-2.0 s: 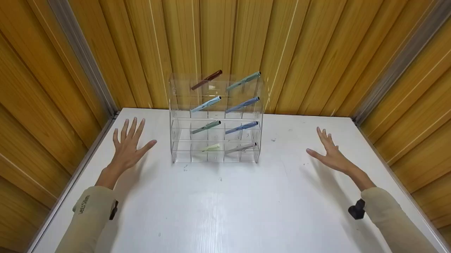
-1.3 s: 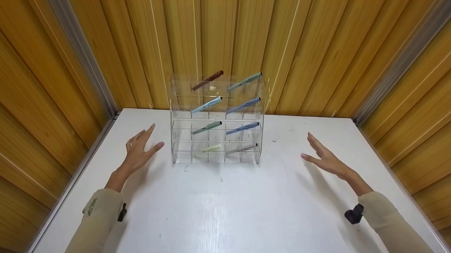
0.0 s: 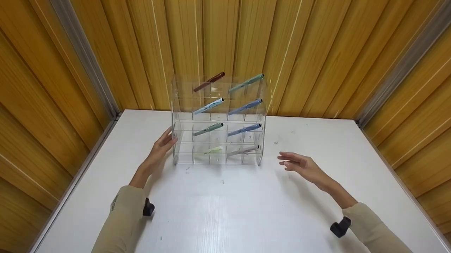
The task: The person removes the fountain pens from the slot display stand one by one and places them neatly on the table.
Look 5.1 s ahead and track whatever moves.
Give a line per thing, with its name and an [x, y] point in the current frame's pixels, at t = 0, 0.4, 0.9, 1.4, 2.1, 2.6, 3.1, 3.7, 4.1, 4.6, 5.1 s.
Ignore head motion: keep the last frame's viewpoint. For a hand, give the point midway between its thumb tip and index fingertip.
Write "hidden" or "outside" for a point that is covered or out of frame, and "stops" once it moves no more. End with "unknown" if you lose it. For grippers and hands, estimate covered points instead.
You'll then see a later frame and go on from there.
gray fountain pen: [244, 150] [244, 150] [244, 150] [244, 150] [244, 150] [246, 150] [259, 146] [272, 148] [279, 150] [281, 156] [280, 163]
right hand: [285, 161] [276, 158] [266, 154] [258, 151] [251, 151] [254, 150] [268, 143] [280, 142] [288, 144] [289, 149] [284, 155]

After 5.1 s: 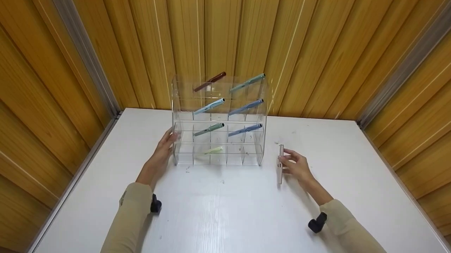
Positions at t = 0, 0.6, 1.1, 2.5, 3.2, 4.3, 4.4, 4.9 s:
gray fountain pen: [280, 164] [275, 171] [273, 171] stops
pale lime fountain pen: [212, 150] [212, 150] [212, 150] [212, 150] [212, 150] [216, 149] [220, 147] [240, 147]
right hand: [285, 156] [278, 165] [277, 165] [255, 164] [221, 151] [221, 148] [226, 146] [248, 141]

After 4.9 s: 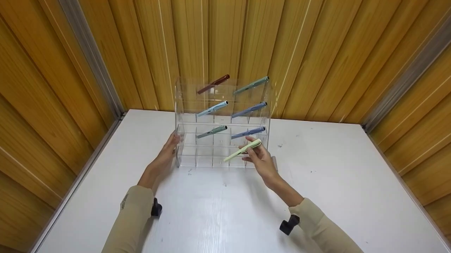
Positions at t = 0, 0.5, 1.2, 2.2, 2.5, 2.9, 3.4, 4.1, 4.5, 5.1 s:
pale lime fountain pen: [242, 150] [262, 152] [287, 157] [291, 167] [288, 173] [285, 174] [286, 175] [288, 181] stops
right hand: [251, 144] [271, 144] [294, 148] [297, 159] [292, 165] [288, 167] [288, 168] [284, 159] [269, 147] [262, 140]

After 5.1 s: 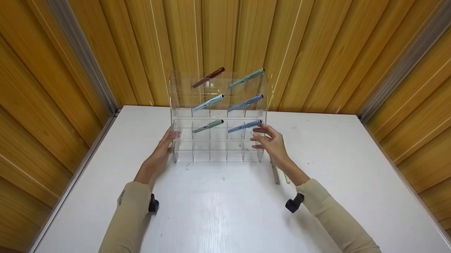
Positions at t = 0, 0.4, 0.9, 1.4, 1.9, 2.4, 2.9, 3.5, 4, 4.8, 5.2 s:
blue fountain pen: [245, 126] [245, 126] [246, 126] [256, 124] [272, 130] [291, 142] [296, 151] [297, 158] [298, 162] [295, 166] [293, 165]
right hand: [259, 133] [257, 129] [258, 127] [271, 124] [288, 123] [300, 132] [304, 142] [302, 149] [301, 153] [296, 161] [295, 159]

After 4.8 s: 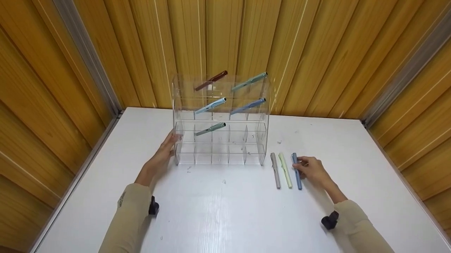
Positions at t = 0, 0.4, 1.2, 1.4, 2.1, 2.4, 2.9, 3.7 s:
dark sage green fountain pen: [211, 129] [211, 129] [211, 129] [211, 129] [211, 129] [211, 129] [211, 129] [223, 124]
right hand: [298, 165] [297, 163] [290, 150] [279, 148] [242, 134] [233, 127] [220, 128] [236, 123]

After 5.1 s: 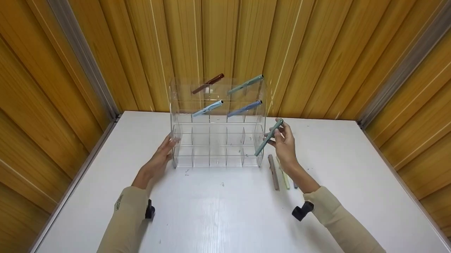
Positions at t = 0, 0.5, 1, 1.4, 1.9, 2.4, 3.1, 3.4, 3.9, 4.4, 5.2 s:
dark sage green fountain pen: [269, 137] [288, 141] [302, 145] [308, 151] [314, 160] [308, 169] [304, 172] stops
right hand: [280, 126] [299, 131] [314, 136] [318, 141] [322, 150] [310, 160] [305, 166] [305, 165] [305, 165] [307, 162] [291, 145]

